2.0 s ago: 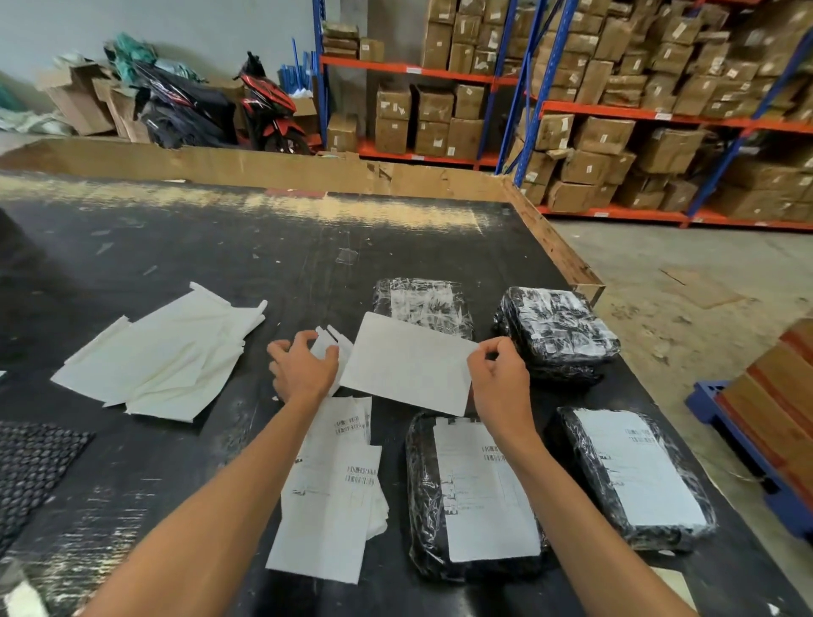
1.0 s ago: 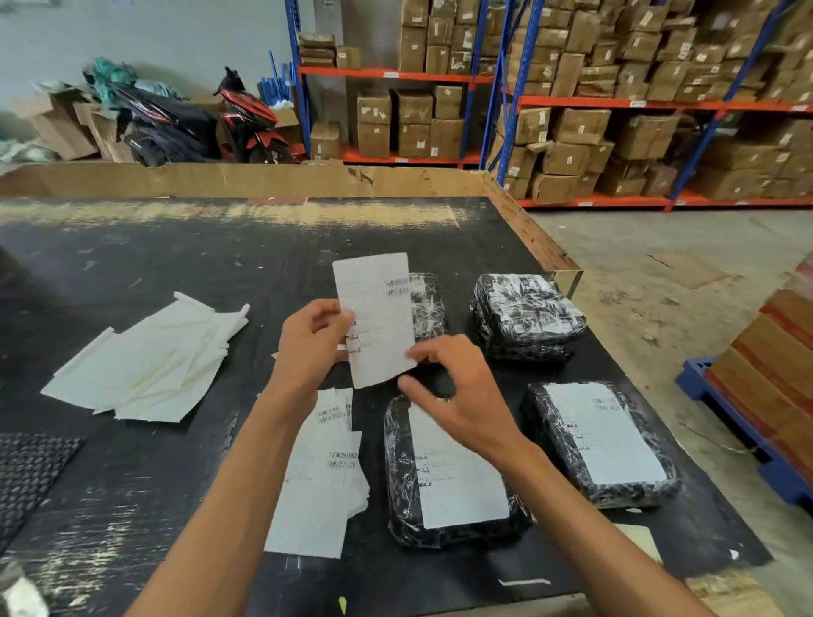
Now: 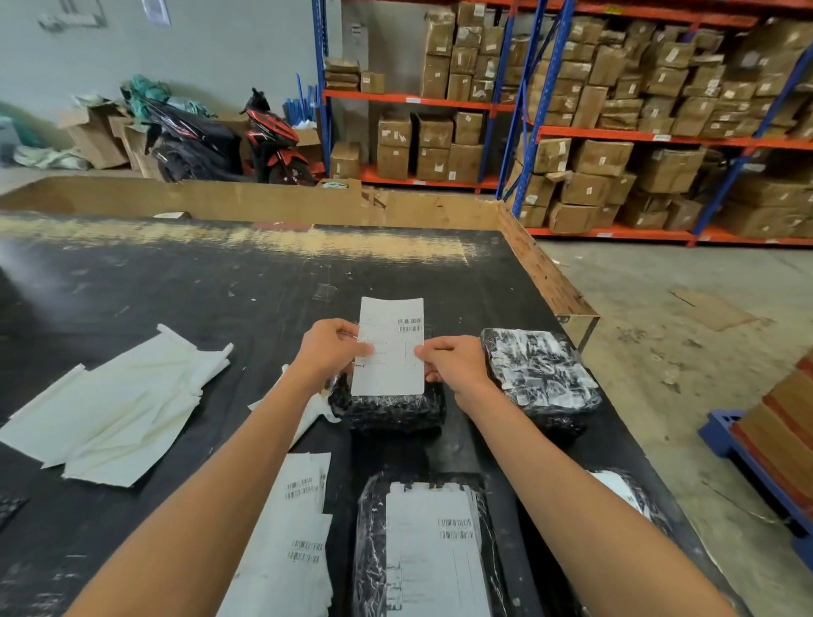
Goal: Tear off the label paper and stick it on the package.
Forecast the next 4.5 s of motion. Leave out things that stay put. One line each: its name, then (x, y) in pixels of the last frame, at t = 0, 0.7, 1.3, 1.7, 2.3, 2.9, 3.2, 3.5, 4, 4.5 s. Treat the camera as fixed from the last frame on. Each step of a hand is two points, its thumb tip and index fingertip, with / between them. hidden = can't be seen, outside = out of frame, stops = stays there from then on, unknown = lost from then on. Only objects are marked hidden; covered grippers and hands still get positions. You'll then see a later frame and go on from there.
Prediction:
white shipping label: (389, 346) (385, 355) stops
black plastic-wrapped package: (389, 392) (389, 392) (389, 392) (389, 392) (389, 392) (389, 392) (389, 392) (389, 392) (389, 392) (389, 365)
left hand: (370, 349)/(362, 340) (372, 364)/(345, 324) (385, 398)/(375, 337) (374, 405)/(363, 320) (375, 379)/(363, 329) (375, 362)/(370, 340) (369, 346)/(368, 342) (357, 340)/(363, 340) (369, 322)/(339, 338) (360, 355)/(355, 355)
right hand: (417, 354)/(418, 353) (408, 373)/(420, 359) (414, 353)/(411, 316) (406, 343)/(387, 323) (393, 371)/(413, 328) (394, 370)/(401, 326) (391, 350)/(410, 330) (415, 333)/(420, 332) (407, 320)/(426, 332) (396, 365)/(421, 360)

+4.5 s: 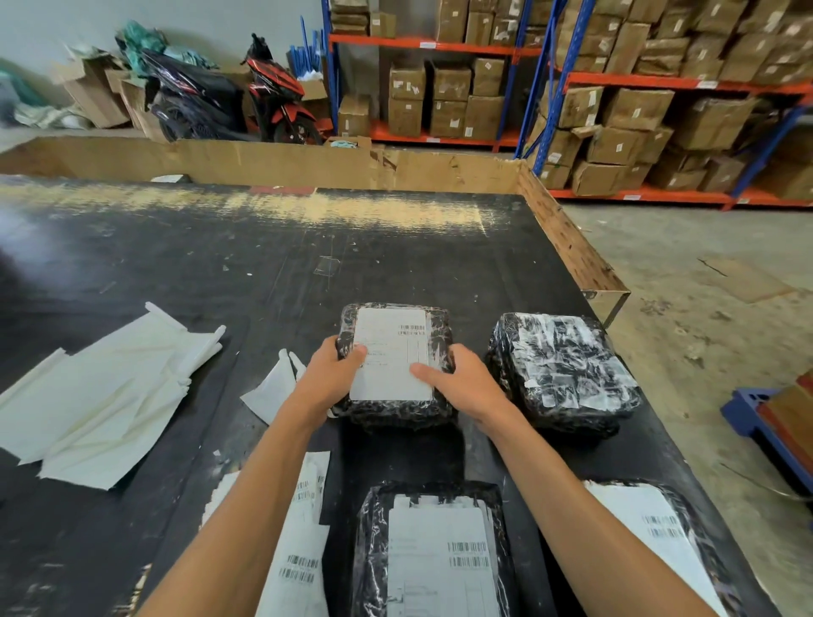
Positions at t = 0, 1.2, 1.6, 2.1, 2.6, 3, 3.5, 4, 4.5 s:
white shipping label: (391, 354) (441, 593) (440, 611) stops
black plastic-wrapped package: (394, 364) (437, 608) outside stops
white shipping label: (293, 570) (293, 570) (293, 570) (280, 557) (268, 529) (282, 539) (323, 451) (371, 432) (375, 434)
left hand: (362, 345)/(357, 343) (387, 557)/(369, 508) (246, 583)/(239, 555) outside/(216, 577) (229, 602)/(203, 561) (225, 605)/(220, 602) outside outside outside
right hand: (403, 360)/(432, 350) (484, 600)/(524, 498) (273, 595)/(271, 535) (242, 612)/(315, 535) (237, 566)/(250, 615) (273, 557)/(272, 541) (287, 508)/(283, 487) (338, 486)/(335, 465) (349, 485)/(346, 462)

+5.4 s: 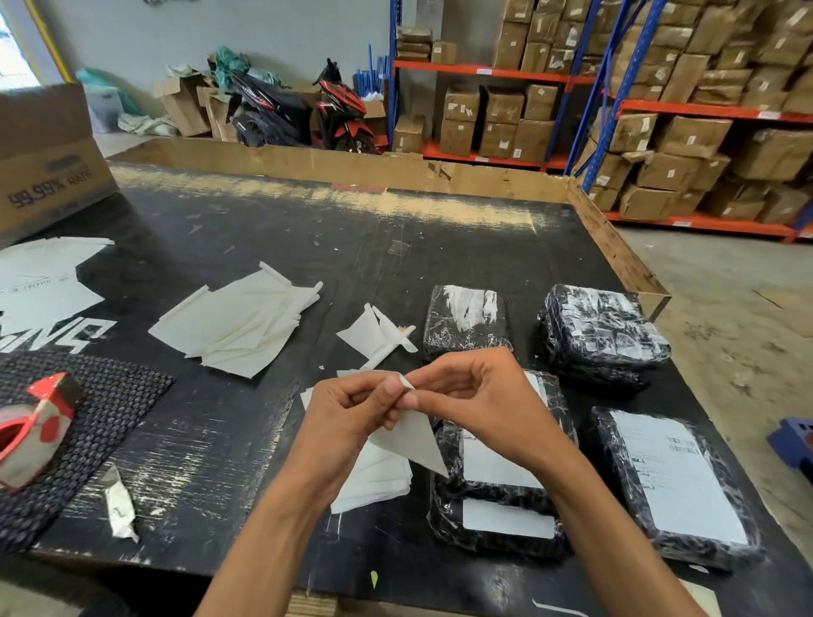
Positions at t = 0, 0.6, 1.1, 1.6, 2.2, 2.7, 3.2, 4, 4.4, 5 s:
white shipping label: (409, 433) (406, 435) (397, 439) (400, 354) (473, 339) (466, 329) (448, 333) (468, 323) (457, 333) (492, 294)
white label backing paper: hidden hidden hidden hidden hidden (399, 348) (374, 341) (355, 309) (352, 316) (352, 316)
left hand: (405, 380)/(413, 386) (393, 394)/(403, 403) (399, 392)/(406, 397) (352, 357)/(344, 370) (418, 321)/(424, 344) (391, 342)/(389, 352) (353, 327)/(354, 343) (366, 318)/(366, 335) (433, 287)/(431, 313) (471, 277)/(476, 281)
right hand: (407, 400)/(403, 383) (402, 397)/(395, 402) (407, 385)/(400, 398) (457, 351)/(445, 357) (512, 317)/(511, 322) (520, 306)/(518, 314) (504, 309)/(502, 314) (504, 303)/(505, 310) (464, 312)/(469, 316) (525, 316)/(543, 293)

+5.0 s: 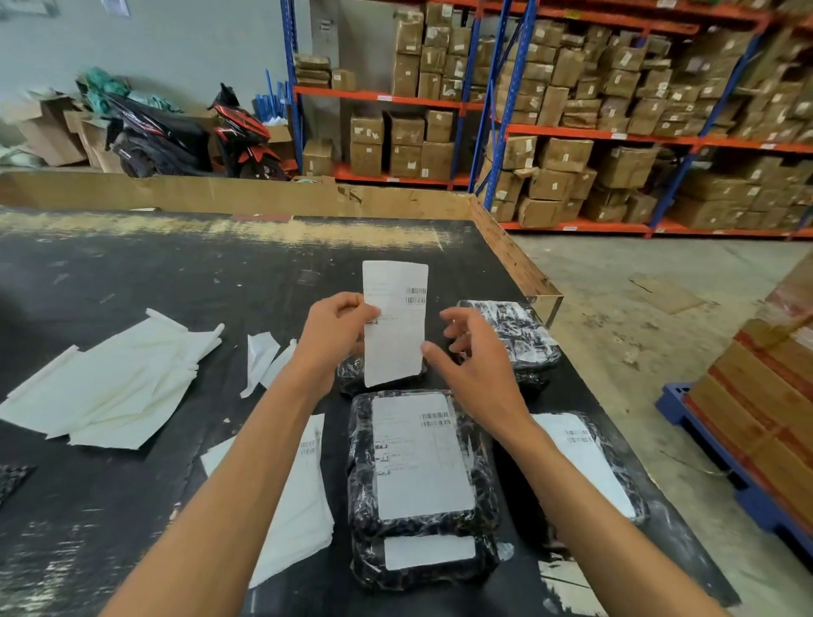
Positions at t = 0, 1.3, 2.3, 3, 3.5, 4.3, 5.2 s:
black plastic-wrapped package: (511, 337) (511, 337) (511, 337) (511, 337) (511, 337) (508, 338) (575, 399)
white shipping label: (394, 322) (505, 324) (499, 334) (504, 333) (501, 334) (502, 332) (572, 395)
left hand: (371, 308)/(377, 311) (497, 332)/(482, 315) (501, 352)/(483, 296) (509, 354)/(488, 302) (485, 314)/(484, 306) (495, 338)/(466, 334) (543, 397)/(521, 380)
right hand: (424, 341)/(439, 317) (523, 330)/(531, 328) (522, 313)/(515, 295) (534, 351)/(519, 309) (514, 316)/(523, 306) (529, 330)/(535, 330) (613, 417)/(603, 392)

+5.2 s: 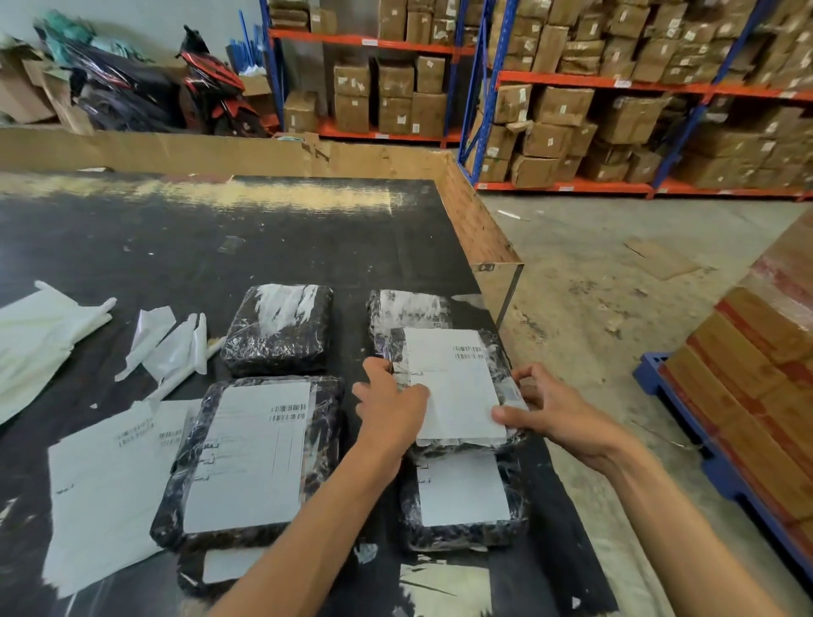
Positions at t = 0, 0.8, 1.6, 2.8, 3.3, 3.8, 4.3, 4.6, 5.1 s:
black plastic-wrapped package: (452, 391) (459, 456) (450, 457) stops
white shipping label: (452, 385) (459, 446) (451, 453) stops
white shipping label: (108, 494) (108, 494) (163, 467) (154, 400) (180, 358) (187, 351) (185, 349) (184, 350) (159, 381)
left hand: (417, 388)/(399, 368) (429, 416)/(391, 361) (83, 539)/(63, 481) (26, 487)/(50, 474) outside outside/(9, 472) outside/(4, 476) outside/(17, 476) outside
right hand: (486, 414)/(501, 380) (455, 436)/(468, 371) (83, 506)/(135, 473) (101, 426)/(92, 462) (109, 398)/(81, 415) (115, 393)/(75, 403) (118, 389)/(97, 396) (116, 393)/(93, 404) (80, 418)/(114, 382)

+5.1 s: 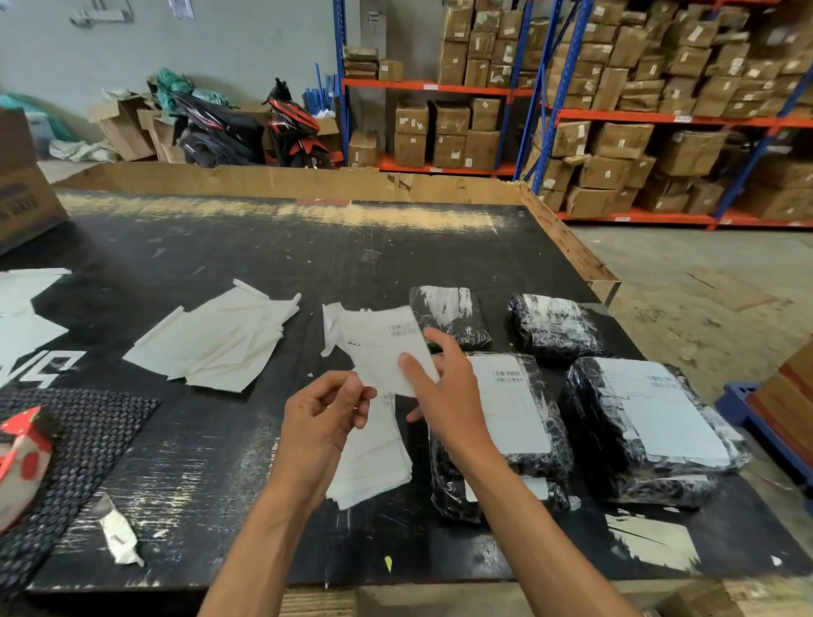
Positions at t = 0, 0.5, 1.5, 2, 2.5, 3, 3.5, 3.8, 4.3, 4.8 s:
white shipping label: (387, 350) (382, 429) (382, 435) (376, 434) (374, 397) (373, 346) (448, 324) (472, 293) (451, 294) (448, 259)
white label backing paper: hidden hidden hidden hidden hidden (337, 365) (352, 322) (347, 328) (378, 328) (394, 319)
left hand: (364, 377)/(372, 384) (363, 379)/(375, 383) (368, 375)/(381, 387) (368, 369)/(381, 386) (359, 367)/(370, 383) (311, 353)/(318, 355) (327, 288)/(313, 310) (328, 322)/(321, 321) (372, 294)/(368, 310) (431, 261)/(434, 264)
right hand: (406, 355)/(412, 334) (375, 387)/(364, 370) (378, 388)/(369, 377) (377, 383)/(372, 380) (392, 363)/(384, 369) (418, 357)/(415, 360) (506, 309)/(504, 313) (535, 284)/(534, 288) (505, 277)/(506, 285) (476, 281)/(476, 275)

